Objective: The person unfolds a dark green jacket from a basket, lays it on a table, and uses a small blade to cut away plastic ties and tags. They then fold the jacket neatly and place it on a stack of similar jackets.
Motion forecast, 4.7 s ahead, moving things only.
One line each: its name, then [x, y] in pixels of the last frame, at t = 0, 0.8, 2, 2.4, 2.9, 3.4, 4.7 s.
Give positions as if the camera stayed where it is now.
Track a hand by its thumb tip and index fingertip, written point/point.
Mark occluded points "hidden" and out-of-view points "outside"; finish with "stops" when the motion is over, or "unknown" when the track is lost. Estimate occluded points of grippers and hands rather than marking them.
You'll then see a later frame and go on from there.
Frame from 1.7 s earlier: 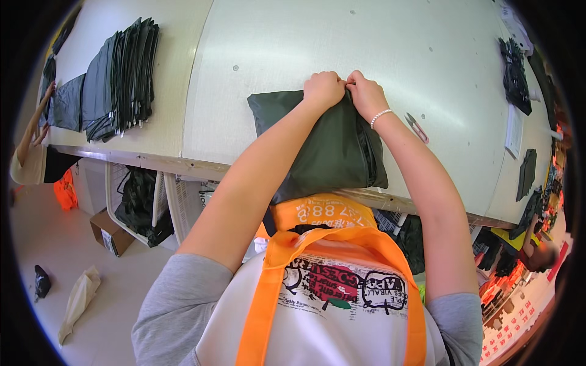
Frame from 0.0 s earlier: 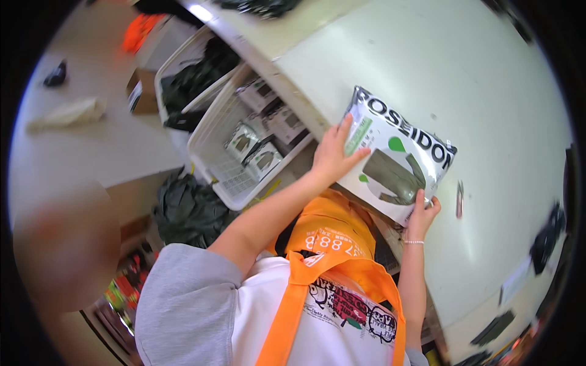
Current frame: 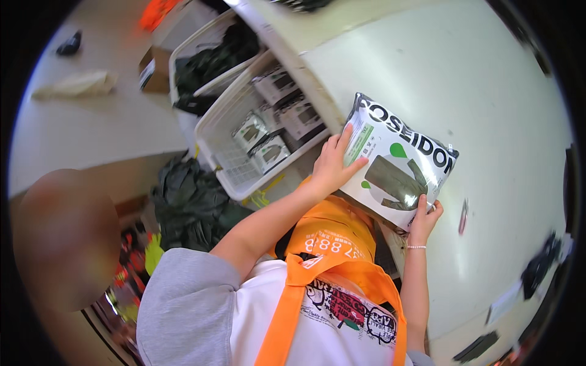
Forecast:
dark green hooded jacket: hidden hidden [440, 191] [449, 188] [457, 220] [444, 303] [416, 216]
white printed Poseidon raincoat package: [396, 163] [255, 100] hidden hidden hidden hidden hidden
left hand: [361, 160]/[342, 124] [208, 156]/[204, 150] [451, 158]/[453, 133] [458, 165]/[463, 139] [458, 199]/[452, 202] [394, 354]/[398, 340] [395, 21]/[429, 16]
right hand: [420, 194]/[428, 196] [245, 147]/[254, 143] [437, 213]/[442, 216] [450, 212]/[454, 209] [431, 244]/[437, 230] [455, 206]/[450, 188] [410, 283]/[412, 239]

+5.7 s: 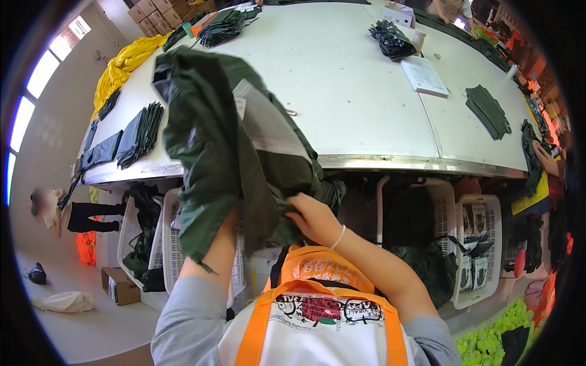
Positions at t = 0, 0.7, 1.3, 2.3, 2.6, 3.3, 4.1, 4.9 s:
dark green hooded jacket: [233, 151] [200, 105] [269, 86] [265, 102] [272, 102] [281, 96] [264, 106] [262, 104]
left hand: [231, 134]/[231, 128] [131, 111]/[129, 110] [186, 84]/[183, 84] [236, 82]/[233, 85] [232, 82]/[230, 85] [266, 111]/[264, 119] [275, 92]/[291, 96] [272, 80]/[273, 83]
right hand: [286, 218]/[282, 200] [421, 76]/[421, 63] [310, 63]/[312, 70] [319, 84]/[304, 76] [322, 70]/[329, 75] [299, 87]/[309, 92] [313, 76]/[304, 78] [277, 128]/[279, 133]

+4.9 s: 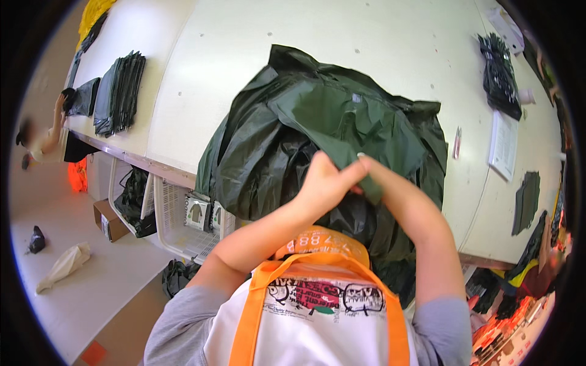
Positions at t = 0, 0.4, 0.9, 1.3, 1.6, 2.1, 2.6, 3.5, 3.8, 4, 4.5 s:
dark green hooded jacket: [320, 146] [329, 147] [343, 152] [336, 151] [338, 150] [341, 147] [360, 135] [337, 120] [340, 128] [339, 126] [345, 128]
left hand: [364, 171]/[363, 163] [295, 128]/[275, 101] [305, 92]/[293, 88] [354, 167]/[357, 152] [358, 187]/[361, 174] [329, 129]/[334, 104] [384, 161]/[397, 139] [288, 80]/[284, 72] [353, 124]/[364, 104] [348, 130]/[362, 109] [358, 123]/[372, 98]
right hand: [329, 174]/[328, 176] [402, 180]/[407, 161] [428, 148]/[426, 153] [431, 128]/[432, 137] [437, 128]/[441, 136] [335, 180]/[335, 158] [442, 135]/[442, 128] [414, 130]/[422, 118] [355, 143]/[350, 129] [380, 127]/[381, 117] [384, 99]/[381, 98]

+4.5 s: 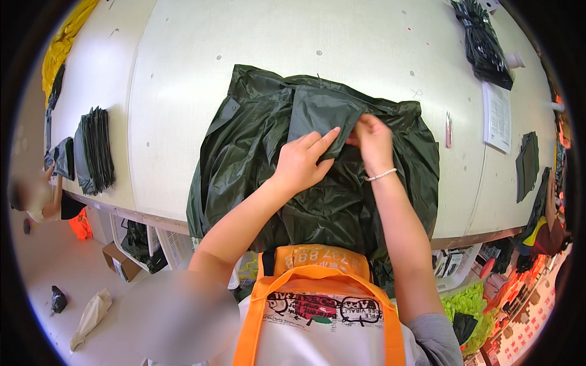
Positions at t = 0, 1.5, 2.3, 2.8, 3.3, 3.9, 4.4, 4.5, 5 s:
dark green hooded jacket: [316, 165] [315, 175] [324, 172] [320, 170] [321, 168] [329, 161] stops
left hand: [329, 158]/[339, 129] [319, 170]/[322, 164] [328, 150]/[326, 136] [321, 132]/[319, 125] [325, 122]/[326, 110] [303, 83]/[305, 75] [302, 82]/[303, 75] [302, 83]/[304, 75] [313, 74]/[312, 69]
right hand: [355, 119]/[351, 117] [331, 184]/[333, 170] [335, 159]/[336, 151] [333, 142]/[335, 134] [340, 123]/[338, 115] [340, 115]/[343, 100] [335, 115]/[341, 101] stops

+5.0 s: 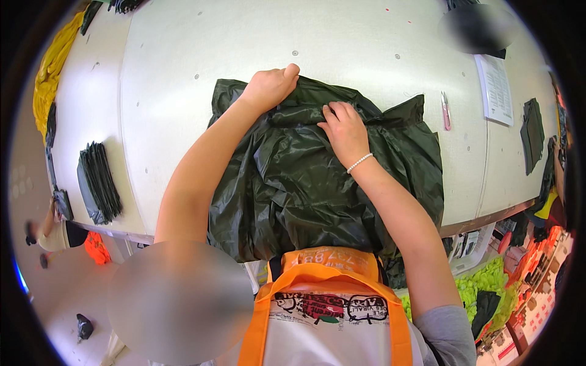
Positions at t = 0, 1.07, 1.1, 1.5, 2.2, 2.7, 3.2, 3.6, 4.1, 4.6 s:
dark green hooded jacket: [322, 172] [322, 170] [327, 171] [346, 167] [347, 174] [336, 179] [349, 172] [333, 172] [298, 168] [279, 174]
pink thread snips: [446, 111] [446, 111] [446, 111] [446, 111] [446, 111] [446, 111] [446, 111] [449, 100] [295, 88] [289, 84]
left hand: [291, 83]/[288, 79] [369, 124]/[370, 97] [373, 122]/[371, 96] [394, 107]/[389, 98] [402, 99]/[396, 99] [342, 91]/[337, 95] [276, 92]/[270, 81] [271, 96]/[274, 86] [266, 88]/[265, 86] [263, 113]/[260, 114]
right hand: [321, 123]/[326, 110] [394, 99]/[392, 88] [395, 104]/[394, 93] [401, 100]/[404, 98] [413, 105]/[414, 103] [411, 104]/[412, 104] [420, 101]/[423, 99] [441, 100]/[447, 95] [285, 93]/[290, 88] [267, 94]/[271, 86]

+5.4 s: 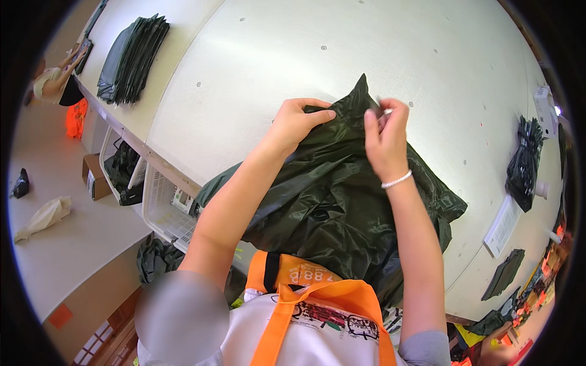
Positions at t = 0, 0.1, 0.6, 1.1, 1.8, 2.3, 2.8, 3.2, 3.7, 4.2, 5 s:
dark green hooded jacket: [334, 197] [331, 200] [318, 213] [317, 220] [311, 239] [320, 234] [388, 210] [439, 227] [446, 228] stops
pink thread snips: [381, 110] [357, 120] [343, 127] [338, 135] [333, 162] [355, 161] [476, 220] [495, 223] [504, 219] [499, 221] [498, 221]
left hand: [334, 114]/[331, 108] [333, 116]/[331, 109] [331, 125]/[331, 118] [328, 130]/[322, 130] [333, 151]/[324, 156] [332, 147]/[326, 153] [440, 172]/[451, 152] [478, 206]/[474, 203] [484, 203]/[480, 202] stops
right hand: [363, 112]/[383, 99] [353, 124]/[366, 112] [341, 127]/[350, 119] [346, 135]/[355, 127] [353, 156]/[363, 153] [361, 153]/[372, 147] [467, 212]/[468, 209] [483, 210]/[484, 206] [495, 208]/[496, 207] [488, 213]/[491, 213] [487, 214]/[488, 213]

